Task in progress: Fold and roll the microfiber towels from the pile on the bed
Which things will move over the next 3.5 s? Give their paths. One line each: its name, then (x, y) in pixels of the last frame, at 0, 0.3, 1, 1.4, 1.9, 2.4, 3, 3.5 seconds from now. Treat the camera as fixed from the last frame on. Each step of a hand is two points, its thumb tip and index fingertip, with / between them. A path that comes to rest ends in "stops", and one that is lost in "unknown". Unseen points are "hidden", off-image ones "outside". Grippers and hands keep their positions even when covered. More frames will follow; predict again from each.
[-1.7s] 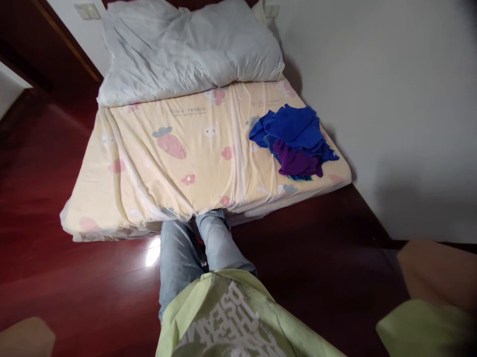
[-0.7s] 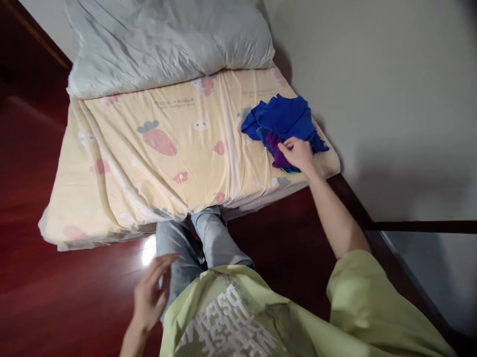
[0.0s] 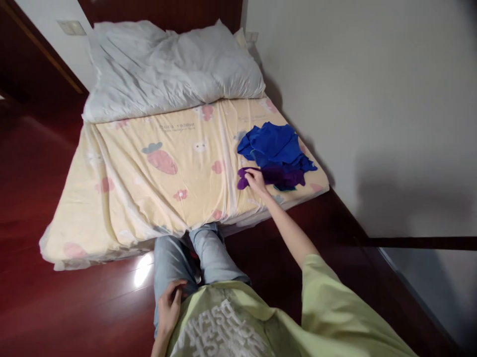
purple microfiber towel: (273, 178) (231, 204) (181, 252) (185, 253) (181, 258) (176, 260) stops
left hand: (185, 286)/(188, 285) (179, 271)/(179, 260) (130, 288)/(140, 280) (130, 307)/(125, 291) (130, 319)/(125, 305) (140, 326)/(124, 309) outside (130, 350)/(119, 329)
right hand: (248, 175)/(244, 174) (204, 212)/(200, 212) (156, 281)/(155, 260) (166, 281)/(159, 280) (145, 296)/(135, 300) (135, 298)/(127, 302) (175, 279)/(162, 285) (152, 310)/(136, 325)

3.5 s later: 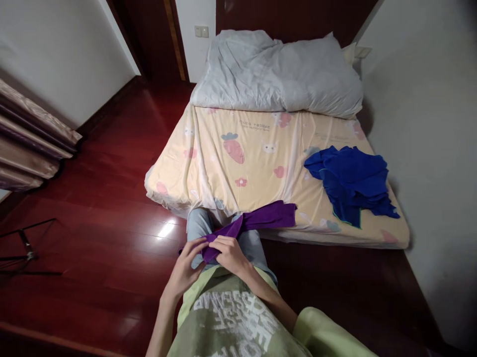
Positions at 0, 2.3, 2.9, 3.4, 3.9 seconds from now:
purple microfiber towel: (240, 224) (231, 217) (256, 194) (249, 151) (242, 163)
left hand: (202, 261)/(200, 245) (114, 188)/(111, 181) (145, 155)/(142, 154) (161, 105)/(159, 108) (175, 165)/(174, 168)
right hand: (217, 247)/(206, 249) (370, 206)/(365, 201) (408, 192)/(408, 189) (367, 132)/(370, 131) (314, 184)/(320, 183)

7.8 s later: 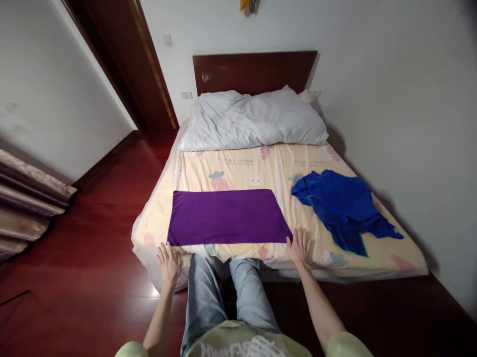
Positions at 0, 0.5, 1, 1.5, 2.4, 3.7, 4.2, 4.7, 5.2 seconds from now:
purple microfiber towel: (226, 216) (226, 216) (226, 216) (227, 216) (227, 219) (231, 215) (236, 203) (228, 182) (222, 196)
left hand: (179, 256)/(171, 245) (202, 299)/(205, 291) (203, 298)/(206, 290) (203, 299)/(206, 291) (225, 195)/(222, 194) (225, 180)/(223, 186) (211, 159)/(206, 167) (169, 141)/(170, 146) (157, 165)/(158, 164)
right hand: (289, 239)/(293, 229) (234, 256)/(234, 256) (231, 242)/(231, 241) (232, 240)/(230, 236) (229, 240)/(228, 241) (233, 240)/(228, 244) (279, 215)/(279, 225) (305, 159)/(298, 170) (297, 164)/(294, 166)

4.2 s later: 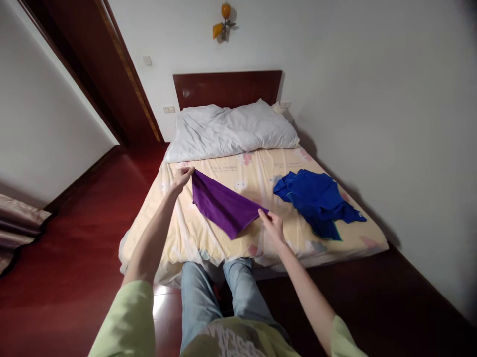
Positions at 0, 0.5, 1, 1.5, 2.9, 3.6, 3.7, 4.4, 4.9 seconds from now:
purple microfiber towel: (224, 205) (214, 192) (209, 208) (234, 232) (227, 219) (229, 229) stops
left hand: (196, 167)/(193, 175) (156, 153)/(157, 157) (146, 174)/(147, 174) (167, 204)/(168, 204) (206, 243)/(204, 251) (201, 258)/(198, 266) (200, 256)/(198, 262) (200, 209)/(203, 205) (201, 205)/(201, 205)
right hand: (260, 210)/(262, 220) (270, 159)/(268, 169) (265, 164)/(265, 166) (291, 192)/(293, 190) (258, 234)/(261, 237) unknown

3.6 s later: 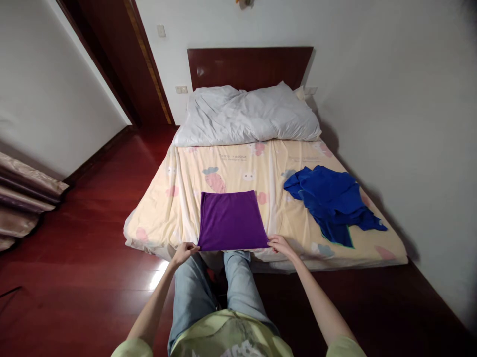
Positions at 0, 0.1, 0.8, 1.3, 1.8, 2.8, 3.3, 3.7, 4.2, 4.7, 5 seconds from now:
left hand: (200, 245)/(196, 252) (199, 243)/(196, 248) (203, 196)/(207, 192) (204, 192)/(204, 192) (202, 195)/(203, 196) (204, 193)/(204, 194) (203, 191)/(204, 193) (204, 185)/(206, 184) (215, 195)/(212, 187) (216, 197)/(212, 189) (214, 227)/(217, 217)

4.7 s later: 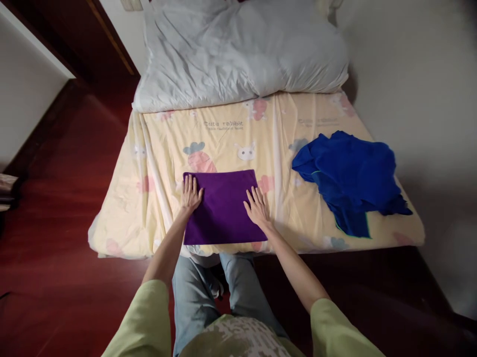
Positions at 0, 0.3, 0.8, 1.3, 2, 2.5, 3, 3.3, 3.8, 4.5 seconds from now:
left hand: (204, 190)/(197, 178) (206, 232)/(209, 217) (188, 249)/(199, 233) (186, 243)/(193, 233) (186, 232)/(187, 230) (188, 229)/(188, 228) (188, 229)/(188, 228) (189, 229)/(189, 228) (194, 239)/(199, 230) (184, 254)/(196, 241)
right hand: (245, 203)/(246, 190) (249, 239)/(243, 224) (262, 239)/(250, 234) (265, 236)/(257, 228) (265, 225)/(266, 229) (263, 221)/(262, 222) (264, 221)/(262, 222) (262, 220)/(262, 221) (259, 233)/(251, 225) (269, 243)/(256, 237)

